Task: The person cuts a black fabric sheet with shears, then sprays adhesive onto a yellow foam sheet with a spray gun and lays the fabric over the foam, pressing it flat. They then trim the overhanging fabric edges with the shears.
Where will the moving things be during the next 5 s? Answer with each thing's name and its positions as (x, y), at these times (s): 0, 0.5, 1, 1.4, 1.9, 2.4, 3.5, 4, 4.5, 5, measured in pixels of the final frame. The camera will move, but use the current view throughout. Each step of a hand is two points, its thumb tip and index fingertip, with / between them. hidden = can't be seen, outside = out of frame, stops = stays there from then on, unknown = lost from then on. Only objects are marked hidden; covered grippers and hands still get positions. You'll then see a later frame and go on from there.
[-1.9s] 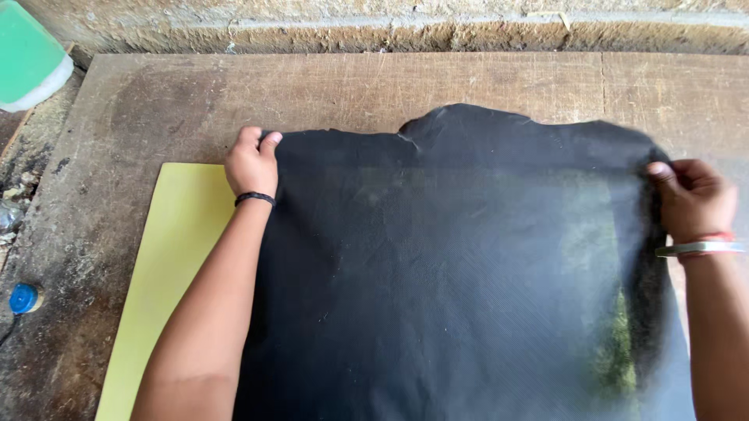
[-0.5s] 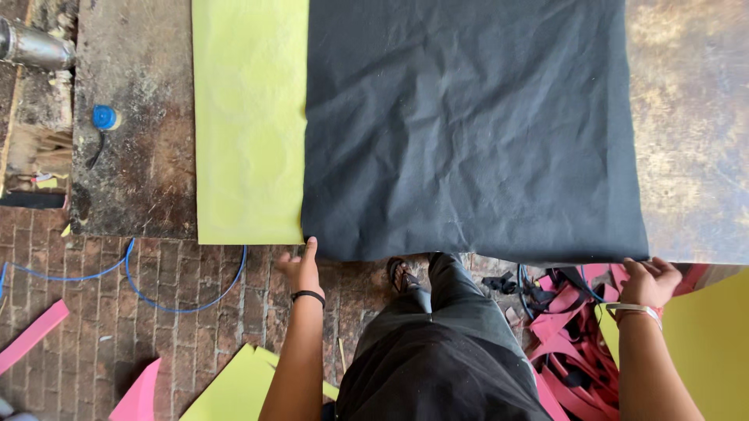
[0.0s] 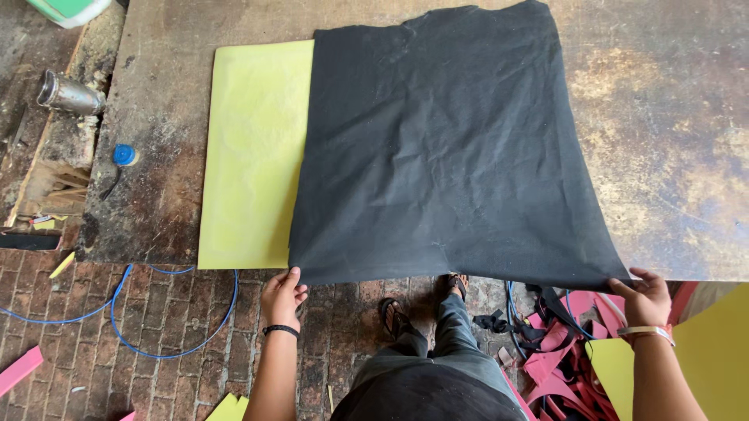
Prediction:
black fabric sheet: (439, 152) (449, 157) (448, 162) (437, 168) (449, 140) stops
left hand: (296, 268)/(294, 272) (296, 281)/(284, 279) (441, 150)/(421, 119) (600, 302)/(611, 259) (442, 153)/(436, 120) (388, 78)/(375, 52) (443, 118)/(423, 91) (368, 202)/(335, 188) (371, 228)/(336, 211) (361, 247)/(335, 220)
right hand: (608, 271)/(629, 261) (609, 287)/(619, 277) (621, 305)/(620, 307) (608, 311)/(604, 313) (463, 183)/(466, 155) (442, 69)/(464, 42) (508, 73)/(552, 52) (504, 178)/(541, 154) (512, 223)/(547, 197) (496, 247)/(531, 222)

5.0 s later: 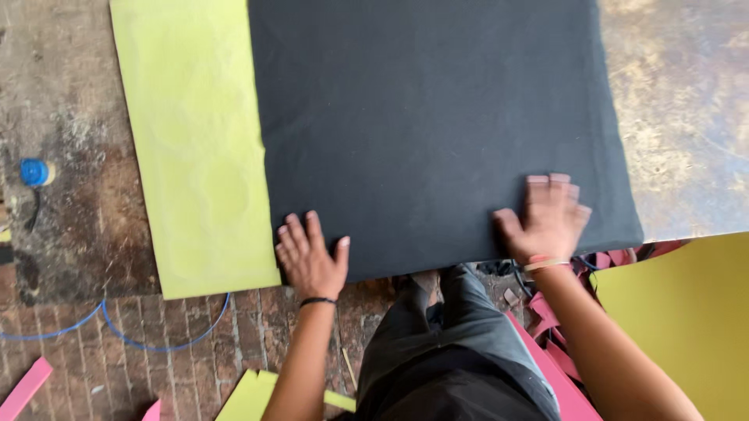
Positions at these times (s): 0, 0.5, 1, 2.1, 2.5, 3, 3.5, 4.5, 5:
left hand: (345, 236)/(309, 210) (356, 131)/(330, 94) (310, 7)/outside (413, 67)/(392, 27) (442, 262)/(436, 217) (331, 306)/(305, 276) (224, 297)/(213, 290) outside outside
right hand: (501, 215)/(539, 180) (392, 152)/(402, 108) (348, 19)/outside (538, 139)/(596, 121) (501, 200)/(543, 174) (310, 232)/(307, 188) (252, 135)/(259, 81) (94, 220)/(101, 205) (142, 248)/(152, 239)

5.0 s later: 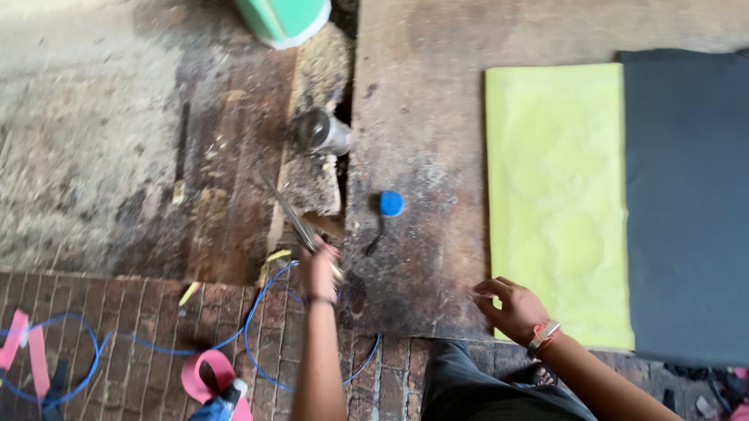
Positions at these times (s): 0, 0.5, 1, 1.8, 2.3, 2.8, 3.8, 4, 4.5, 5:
black fabric sheet: (696, 205) (696, 205) (696, 205) (696, 205) (696, 205) (688, 241) outside outside outside outside
large metal shears: (302, 232) (700, 356) outside outside outside outside outside outside outside outside
left hand: (324, 237)/(321, 234) (715, 391)/(694, 393) outside outside outside outside outside outside outside outside/(738, 359)
right hand: (476, 298)/(476, 289) outside/(661, 415) outside outside outside outside outside outside outside outside

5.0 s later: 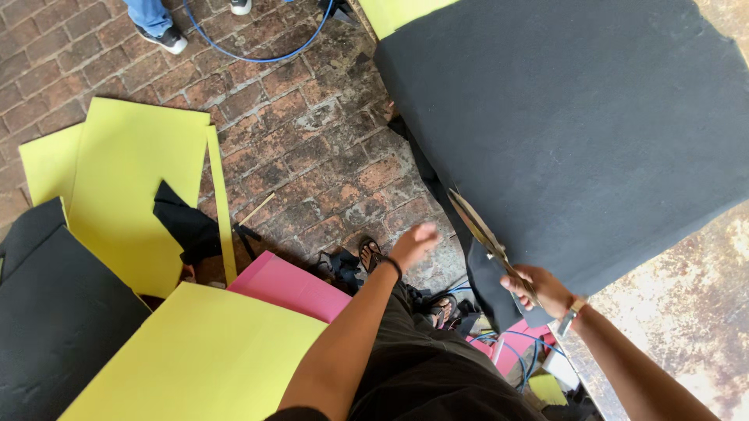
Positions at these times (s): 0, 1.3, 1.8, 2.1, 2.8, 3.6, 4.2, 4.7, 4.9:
black fabric sheet: (568, 134) (568, 134) (568, 134) (572, 143) (588, 88) (522, 191) (503, 191) (497, 202) (506, 204)
yellow foam sheet: (398, 12) (398, 12) (398, 12) outside outside hidden hidden hidden hidden
large metal shears: (489, 243) (409, 100) (503, 224) (521, 297) outside (485, 388) (482, 407) (483, 372) (482, 363)
black fabric strip: (486, 287) (350, 134) (362, 150) (362, 150) hidden hidden hidden hidden hidden
left hand: (445, 235)/(439, 221) (369, 197)/(354, 206) (436, 170)/(430, 174) (471, 148)/(470, 146) outside (382, 118)/(377, 108) (466, 336)/(461, 336) stops
right hand: (501, 278)/(510, 290) (408, 125)/(413, 142) (476, 241)/(466, 258) (487, 304)/(469, 315) outside (458, 418)/(442, 416) outside (482, 415)/(483, 412) (485, 407)/(487, 413)

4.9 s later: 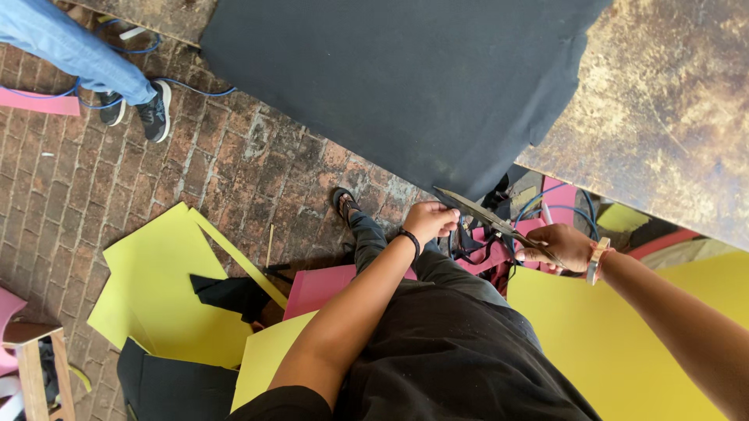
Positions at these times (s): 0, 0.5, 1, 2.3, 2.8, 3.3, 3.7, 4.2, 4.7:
black fabric sheet: (410, 70) (434, 22) outside outside outside outside outside outside outside
large metal shears: (494, 221) (405, 158) (366, 128) (376, 106) (512, 92) (404, 116) (362, 79) (348, 73) (381, 110)
black fabric strip: hidden (427, 189) (367, 185) (367, 185) (367, 185) (367, 185) (367, 185) hidden hidden
left hand: (460, 209)/(459, 214) (455, 221)/(447, 227) (340, 132)/(326, 129) (372, 150)/(371, 147) (349, 129)/(346, 122) (222, 109)/(241, 105) (288, 38)/(280, 37) (167, 41)/(164, 50) (280, 102)/(284, 107)
right hand: (517, 256)/(527, 259) (415, 180)/(437, 189) (374, 149)/(396, 161) (382, 140)/(396, 156) (499, 136)/(506, 163) (409, 150)/(424, 170) (368, 117)/(381, 138) (353, 106)/(367, 125) (400, 130)/(418, 139)

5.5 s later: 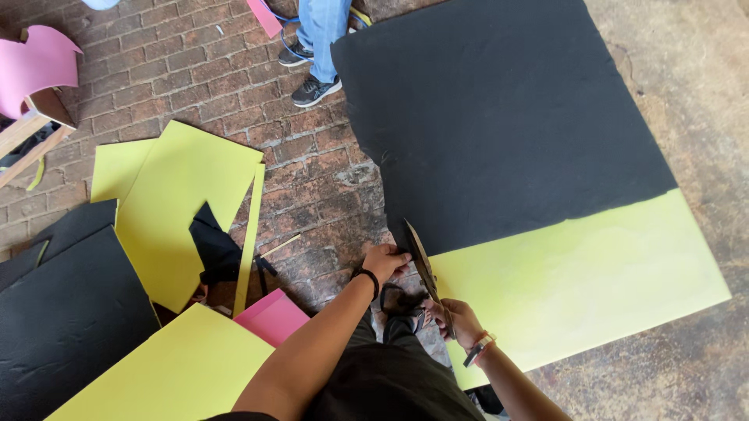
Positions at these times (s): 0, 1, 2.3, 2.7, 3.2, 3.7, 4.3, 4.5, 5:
black fabric sheet: (503, 123) (504, 125) (504, 125) (498, 150) (575, 97) (578, 194) stops
yellow foam sheet: (579, 281) (579, 281) (579, 281) (563, 350) (648, 387) (673, 416) stops
large metal shears: (428, 278) (416, 217) (381, 142) (455, 284) outside (486, 319) (483, 213) (484, 209) (485, 217)
black fabric strip: hidden hidden (292, 121) (332, 133) (332, 133) hidden hidden hidden hidden
left hand: (410, 254)/(407, 255) (384, 176)/(370, 169) (322, 167)/(320, 163) (424, 168)/(431, 176) (481, 163)/(500, 158) (440, 209)/(438, 207) (481, 228)/(476, 219) (488, 225)/(481, 212) (480, 230)/(489, 219)
right hand: (427, 298)/(432, 317) (410, 237)/(416, 253) (375, 167)/(375, 184) (424, 289)/(409, 303) outside/(377, 415) (454, 318)/(440, 333) (364, 395)/(370, 389) (357, 401)/(362, 396) outside

